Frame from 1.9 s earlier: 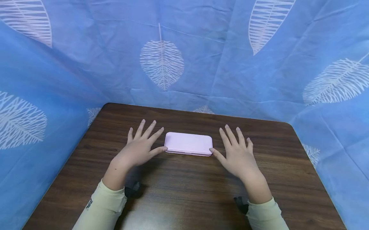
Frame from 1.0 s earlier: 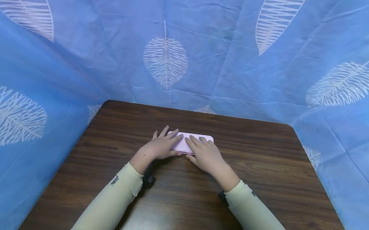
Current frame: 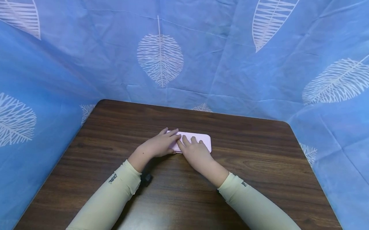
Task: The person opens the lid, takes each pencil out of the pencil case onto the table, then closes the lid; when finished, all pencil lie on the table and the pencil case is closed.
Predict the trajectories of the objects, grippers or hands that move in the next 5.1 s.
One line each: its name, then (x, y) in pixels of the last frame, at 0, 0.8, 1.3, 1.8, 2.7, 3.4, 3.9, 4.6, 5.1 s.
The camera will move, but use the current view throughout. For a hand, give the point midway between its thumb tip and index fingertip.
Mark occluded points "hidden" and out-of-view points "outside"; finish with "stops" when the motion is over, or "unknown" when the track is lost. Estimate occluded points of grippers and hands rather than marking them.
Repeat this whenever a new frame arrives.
pink pencil case: (188, 142) (188, 142) (188, 142) (188, 142) (187, 142) (186, 143) (185, 138) (187, 135) (187, 134)
left hand: (182, 144) (181, 142) (180, 142) (181, 142) (181, 141) (178, 135) (174, 132) (176, 134) (178, 136)
right hand: (186, 145) (182, 145) (180, 145) (180, 145) (181, 144) (187, 140) (189, 125) (190, 116) (190, 116)

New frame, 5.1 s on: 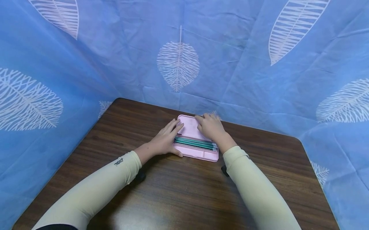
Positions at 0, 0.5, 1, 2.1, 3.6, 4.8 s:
right hand: (200, 121) (199, 122) (197, 123) (200, 132) (193, 142) (190, 140)

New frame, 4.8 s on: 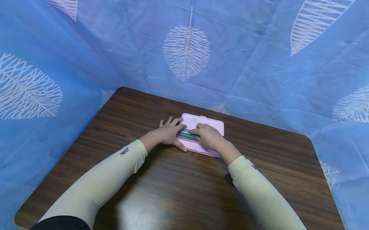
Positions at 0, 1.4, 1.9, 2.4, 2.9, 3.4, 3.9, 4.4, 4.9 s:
teal pencil: hidden (207, 136) (215, 140) (223, 144) (233, 149) (238, 152) (241, 153) (240, 153) (240, 151)
right hand: (196, 135) (207, 131) (213, 131) (225, 135) (237, 141) (244, 144) (247, 145) (246, 145) (245, 141)

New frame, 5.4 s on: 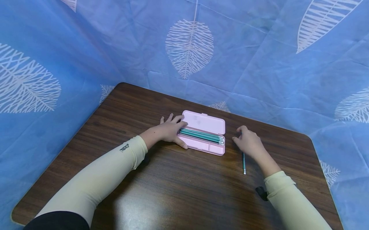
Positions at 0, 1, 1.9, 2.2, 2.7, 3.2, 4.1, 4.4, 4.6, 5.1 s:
teal pencil: hidden hidden hidden hidden hidden hidden (199, 135) (201, 135) (203, 135) (209, 138)
right hand: (240, 134) (213, 132) (202, 133) (200, 133) (200, 134) (199, 134) (201, 135) (202, 135) (204, 136) (210, 137)

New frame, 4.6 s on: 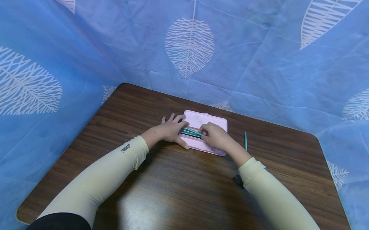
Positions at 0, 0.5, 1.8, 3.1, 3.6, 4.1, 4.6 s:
teal pencil: (205, 135) (211, 137) (238, 143) (247, 150) (246, 151) (245, 151) (241, 149)
right hand: (205, 136) (211, 137) (239, 137) (253, 146) (253, 148) (253, 147) (250, 142)

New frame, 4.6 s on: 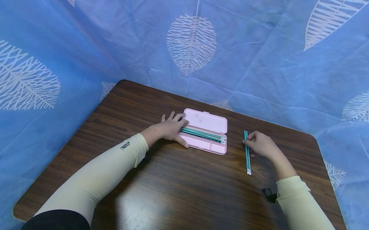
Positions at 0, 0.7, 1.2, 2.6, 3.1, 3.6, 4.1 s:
right hand: (250, 142) (236, 135) (222, 132) (206, 135) stops

